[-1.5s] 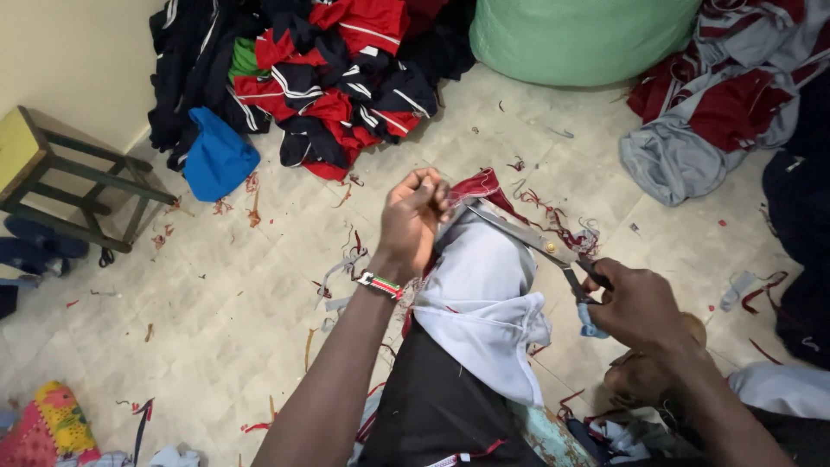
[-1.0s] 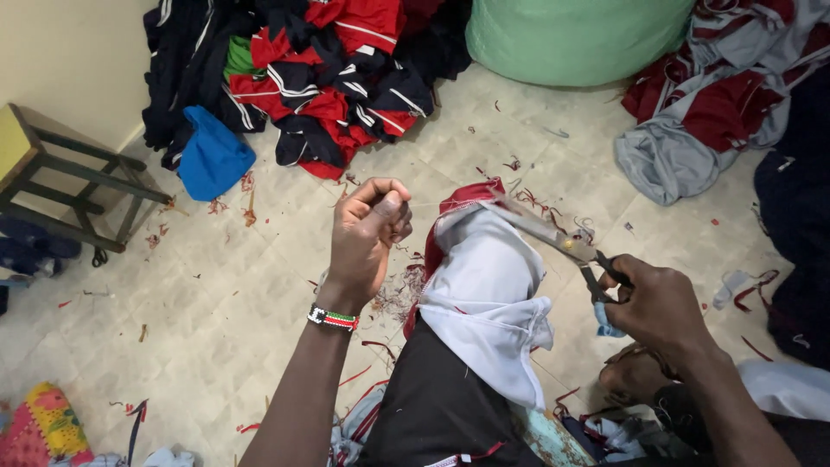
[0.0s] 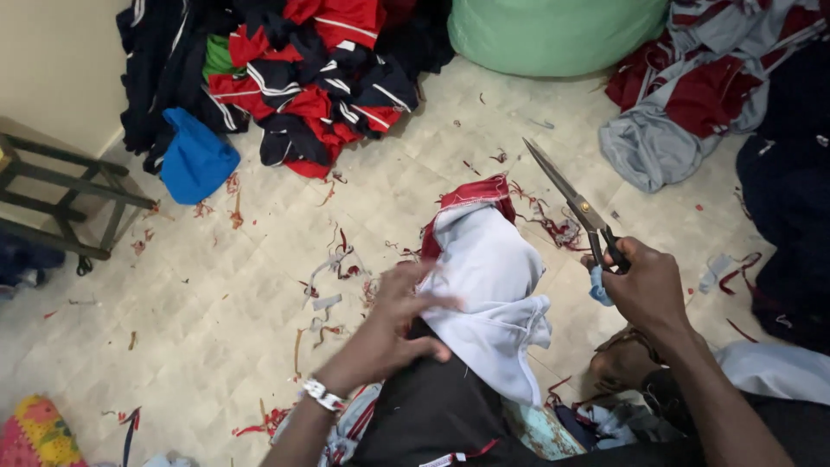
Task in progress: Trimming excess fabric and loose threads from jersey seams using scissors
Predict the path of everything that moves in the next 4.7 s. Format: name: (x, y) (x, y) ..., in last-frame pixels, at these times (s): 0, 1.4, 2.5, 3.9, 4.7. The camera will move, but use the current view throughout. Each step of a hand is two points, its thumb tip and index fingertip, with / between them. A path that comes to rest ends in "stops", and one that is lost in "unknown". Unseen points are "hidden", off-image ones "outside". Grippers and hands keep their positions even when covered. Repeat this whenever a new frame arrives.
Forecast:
large metal scissors with blue-wrapped handle: (584, 210) (537, 248) (504, 285) (550, 251) (532, 272)
light grey and maroon jersey: (485, 283) (460, 317) (454, 306) (451, 307) (456, 311)
left hand: (454, 363)/(461, 308) (438, 236)/(444, 241) (413, 230)/(418, 232) (435, 215)/(450, 191) (396, 177)/(400, 174)
right hand: (587, 266)/(611, 271) (585, 300)/(581, 282) (549, 318)/(551, 339) (552, 295)/(563, 302) (554, 323)/(564, 331)

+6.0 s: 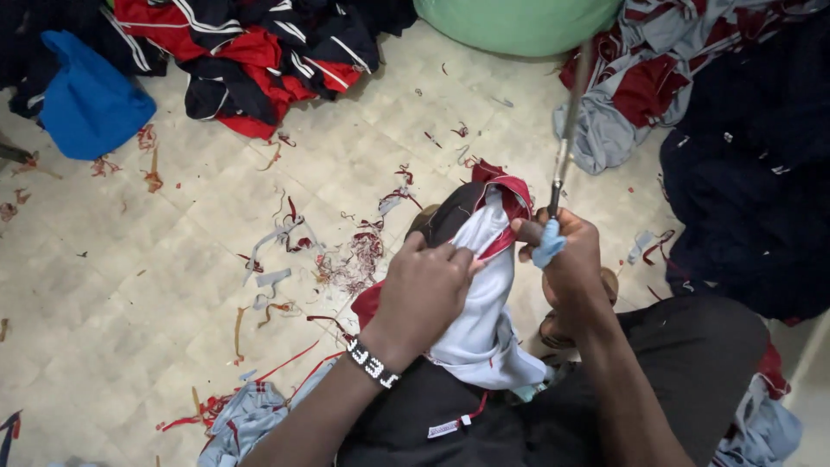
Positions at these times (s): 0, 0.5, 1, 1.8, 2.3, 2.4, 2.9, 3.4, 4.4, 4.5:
large metal scissors with blue-wrapped handle: (563, 158) (551, 183) (529, 239) (546, 285) (554, 290) (550, 285) (548, 281) (565, 250) (633, 173) (639, 174)
light grey and maroon jersey: (469, 292) (469, 293) (463, 293) (462, 301) (463, 302) (463, 303) (463, 300) (445, 293) (528, 287) (540, 289)
left hand: (477, 264)/(465, 261) (491, 240)/(489, 237) (447, 224)/(451, 234) (439, 259)/(466, 222) (443, 254)/(452, 252) (446, 259)/(454, 261) (443, 258)/(453, 255) (336, 215)/(340, 212) (575, 413)/(603, 388) (581, 397)/(604, 377)
right hand: (511, 223)/(535, 225) (505, 236)/(528, 236) (520, 284)/(551, 285) (584, 339)/(594, 312) (587, 327)/(605, 317) (583, 322)/(601, 314) (589, 329)/(593, 308) (551, 329)/(579, 312) (582, 226)/(591, 226) (591, 232)/(599, 232)

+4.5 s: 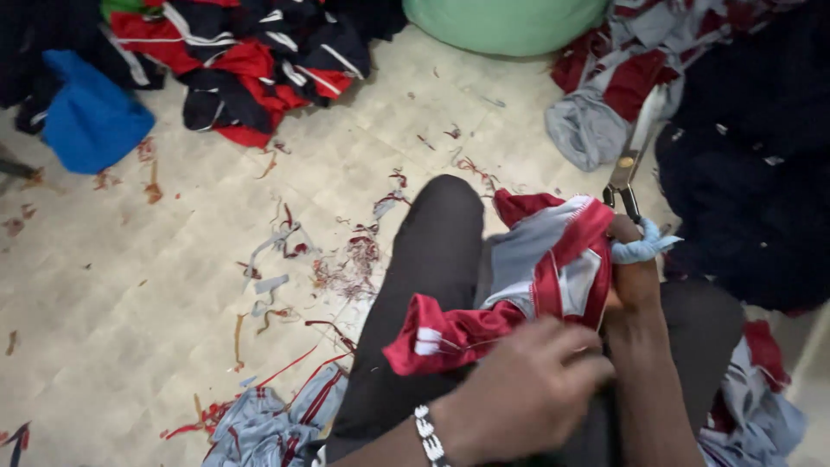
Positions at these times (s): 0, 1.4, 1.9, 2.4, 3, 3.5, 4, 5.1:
large metal scissors with blue-wrapped handle: (625, 166) (663, 191) (613, 204) (578, 209) (591, 208) (609, 204) (562, 269) (538, 261)
light grey and maroon jersey: (534, 279) (557, 251) (539, 256) (523, 257) (526, 255) (517, 254) (481, 230) (480, 225)
left hand: (578, 381)/(600, 360) (541, 250)/(532, 250) (533, 231)/(525, 242) (530, 230)/(520, 244) (528, 229)/(520, 237) (512, 228)/(511, 227) (455, 197)/(468, 193) (459, 198)/(466, 192)
right hand: (583, 224)/(590, 224) (589, 238)/(618, 246) (570, 263)/(595, 261) (534, 263)/(562, 266) (533, 257)/(560, 262) (553, 256)/(575, 261) (538, 329)/(577, 326) (530, 323)/(550, 325)

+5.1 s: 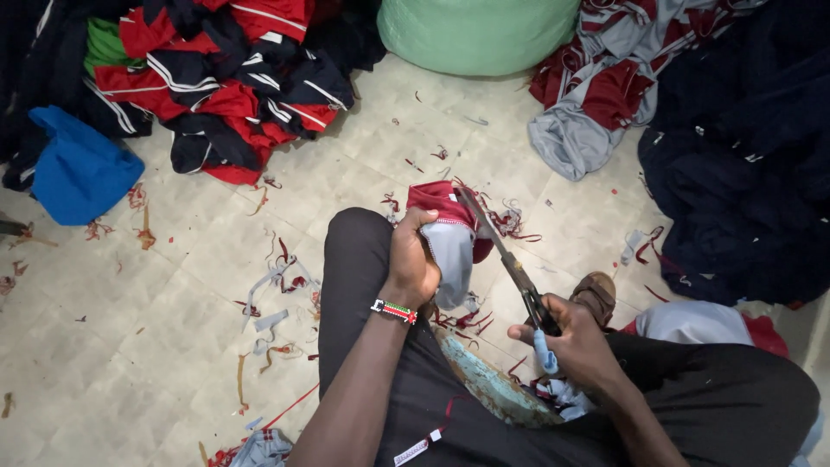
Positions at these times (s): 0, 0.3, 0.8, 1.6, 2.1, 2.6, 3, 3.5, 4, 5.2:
large metal scissors with blue-wrapped handle: (515, 270) (533, 244) (505, 272) (507, 262) (600, 193) (544, 227) (571, 199) (590, 208) (569, 214) (504, 284)
light grey and maroon jersey: (450, 240) (454, 240) (444, 238) (448, 247) (512, 272) (488, 256) (482, 282) (535, 281) (500, 279) (475, 243)
left hand: (430, 214)/(437, 208) (442, 218)/(441, 217) (416, 210)/(425, 210) (432, 211)/(435, 214) (508, 296)/(508, 273) (484, 235)/(484, 237) (469, 237)/(463, 225) (538, 274)/(532, 245) (520, 243)/(522, 243) (443, 201)/(446, 201)
right hand: (511, 333)/(532, 333) (508, 307)/(532, 310) (496, 340)/(530, 325) (502, 321)/(527, 318) (554, 259)/(551, 244) (498, 280)/(524, 268) (524, 256)/(538, 258) (558, 254)/(578, 272) (527, 278)/(546, 275) (521, 337)/(519, 348)

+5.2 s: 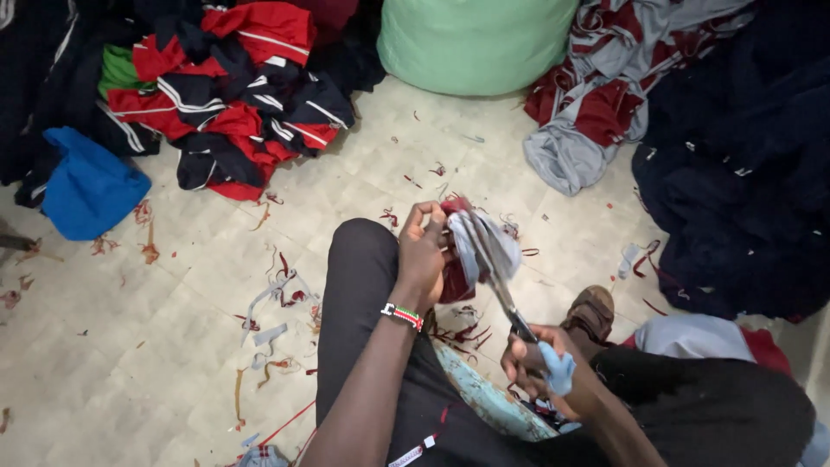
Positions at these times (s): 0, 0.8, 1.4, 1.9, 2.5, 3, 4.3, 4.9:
large metal scissors with blue-wrapped handle: (501, 291) (473, 289) (490, 269) (603, 223) (569, 226) (578, 239) (512, 388) (561, 452)
light grey and maroon jersey: (472, 252) (451, 252) (459, 258) (534, 259) (519, 299) (525, 291) (507, 295) (533, 305)
left hand: (441, 211)/(443, 211) (424, 202)/(429, 199) (444, 217)/(455, 213) (531, 311)/(528, 310) (540, 292)/(534, 264) (539, 270)/(524, 252) (409, 298)/(408, 273) (442, 317)/(446, 311)
right hand: (519, 343)/(517, 353) (505, 330)/(513, 355) (488, 321)/(487, 327) (569, 258)/(570, 259) (537, 283)/(550, 283) (547, 265)/(559, 272) (559, 450)/outside outside

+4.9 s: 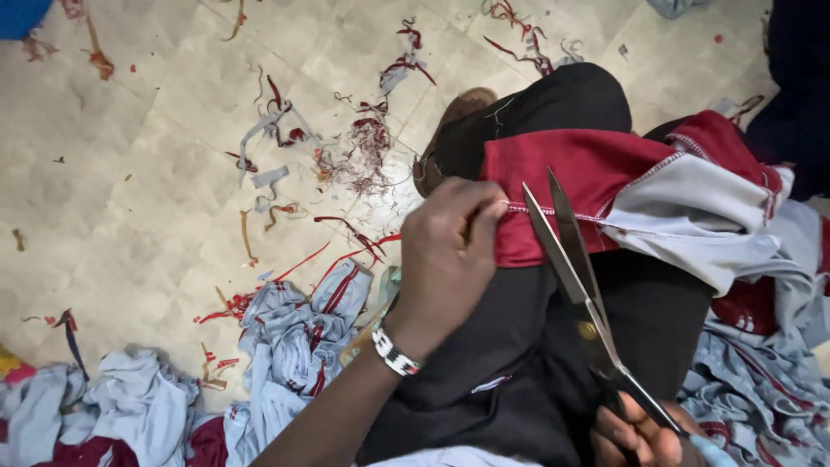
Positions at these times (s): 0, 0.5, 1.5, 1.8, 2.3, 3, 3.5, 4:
large metal scissors with blue-wrapped handle: (593, 331) (573, 342) (593, 363) (567, 346) (590, 327) (561, 339) (587, 311) (573, 329)
light grey and maroon jersey: (642, 201) (625, 195) (613, 194) (614, 196) (614, 195) (621, 199) (613, 203) (620, 212)
left hand: (496, 211)/(503, 202) (477, 212)/(484, 204) (456, 227)/(466, 220) (462, 232)/(479, 213) (387, 187)/(381, 161) (471, 202)/(484, 194) (378, 145)/(363, 145) (464, 164)/(476, 165)
right hand: (681, 423)/(633, 439) (666, 433)/(617, 444) (645, 446)/(641, 444) (638, 431)/(605, 424) (649, 419)/(619, 407) (625, 437)/(595, 417) (643, 426)/(595, 374) (627, 428)/(600, 409)

